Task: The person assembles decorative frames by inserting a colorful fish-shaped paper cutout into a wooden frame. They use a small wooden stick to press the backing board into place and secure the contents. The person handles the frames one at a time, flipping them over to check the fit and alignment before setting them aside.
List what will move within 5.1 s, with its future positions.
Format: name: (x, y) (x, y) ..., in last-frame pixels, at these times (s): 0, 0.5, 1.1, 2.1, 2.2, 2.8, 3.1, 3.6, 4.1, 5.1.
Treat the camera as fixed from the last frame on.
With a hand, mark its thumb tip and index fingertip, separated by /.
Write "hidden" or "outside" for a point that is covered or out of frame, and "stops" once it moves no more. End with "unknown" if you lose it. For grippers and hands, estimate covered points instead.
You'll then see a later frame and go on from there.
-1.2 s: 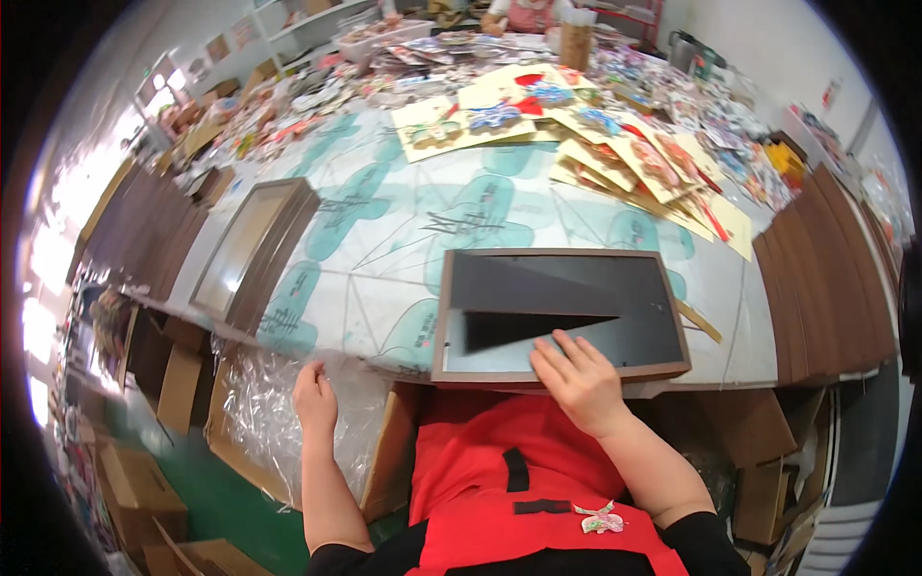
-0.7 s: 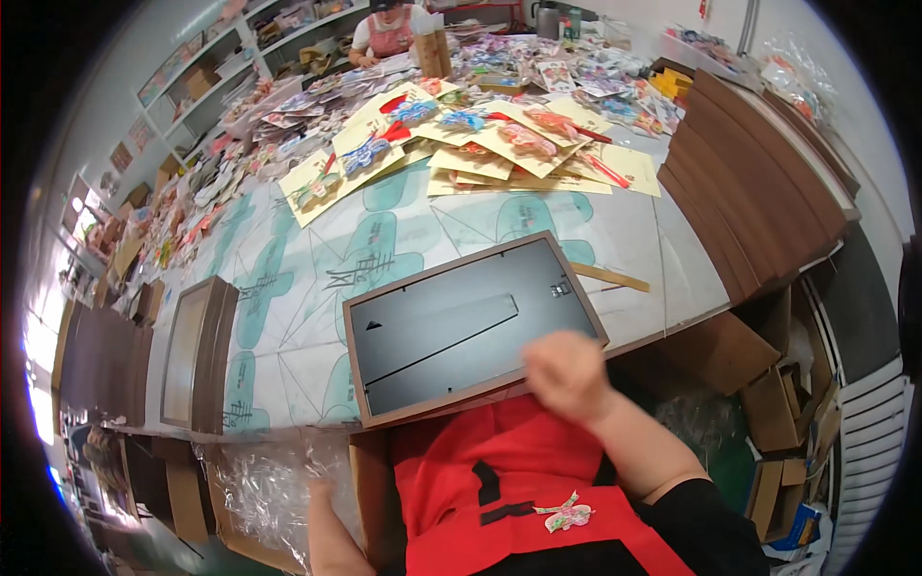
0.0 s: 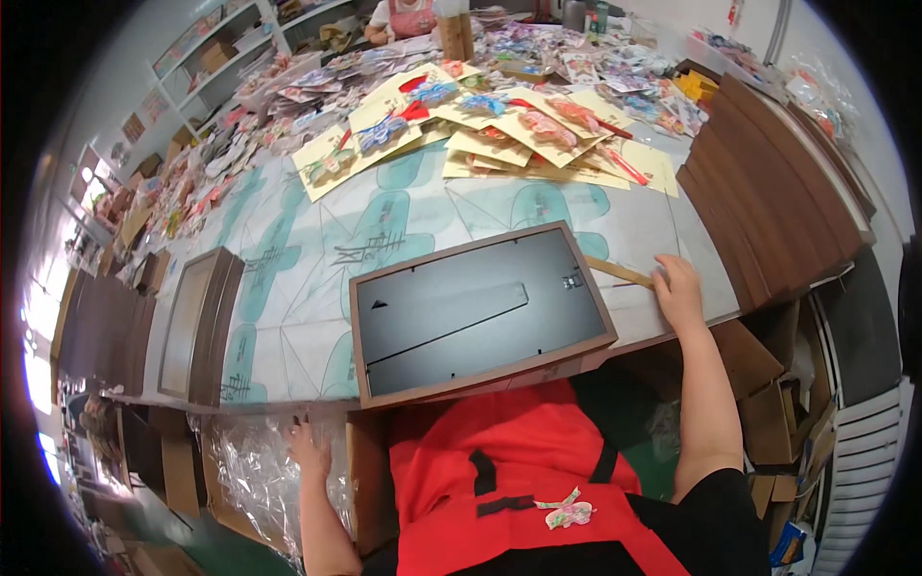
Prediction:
flat wooden stick: (622, 272) (631, 252) (650, 251) (678, 256) (696, 260) (666, 266) (661, 261) (669, 259) (665, 256) (488, 345)
crumpled clear plastic wrap: (271, 475) (293, 474) (292, 471) (317, 527) (313, 527) (306, 489) (301, 479) (326, 508) (322, 500) (281, 471)
left hand: (326, 439)/(304, 420) (268, 473)/(241, 462) (378, 482)/(354, 449) (424, 485)/(417, 476) (425, 481)/(419, 473) (405, 499)/(406, 492) (365, 484)/(348, 456) (419, 513)/(417, 499) (417, 507)/(420, 501) (435, 406)/(425, 374)
right hand: (657, 273)/(659, 258) (655, 260)/(656, 256) (668, 258)/(659, 265) (709, 283)/(700, 282) (723, 289)/(710, 290) (684, 289)/(691, 275) (686, 277)/(681, 272) (686, 287)/(695, 274) (683, 283)/(691, 268) (530, 337)/(534, 341)

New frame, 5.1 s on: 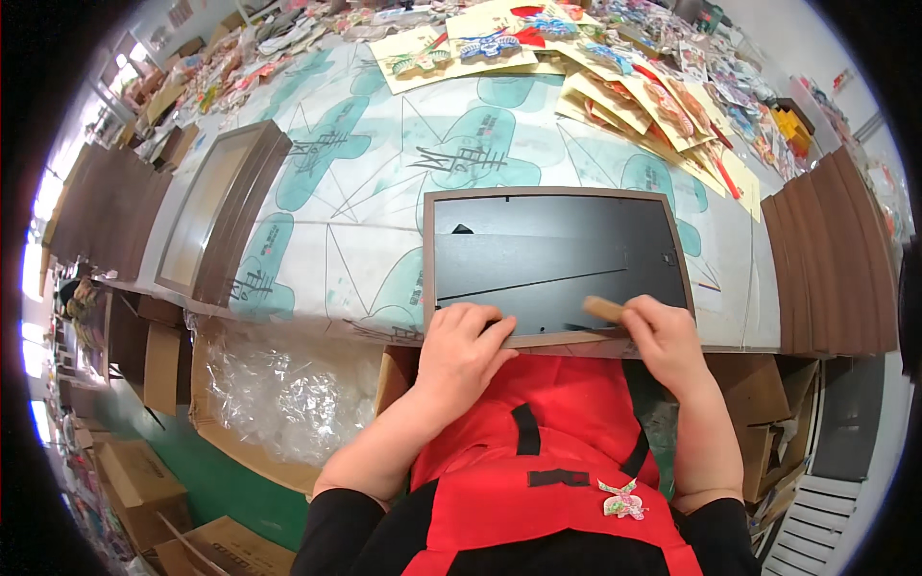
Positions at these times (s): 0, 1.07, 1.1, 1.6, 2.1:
flat wooden stick: (614, 312) (562, 316) (562, 316) (565, 338) (645, 322)
left hand: (508, 357)/(511, 321) (540, 348)/(540, 308) (540, 349)/(540, 308) (541, 348)/(536, 330) (556, 360)/(562, 313)
right hand: (631, 311)/(630, 316) (576, 311)/(590, 316) (575, 312)/(590, 316) (587, 331)/(598, 332) (658, 327)/(665, 330)

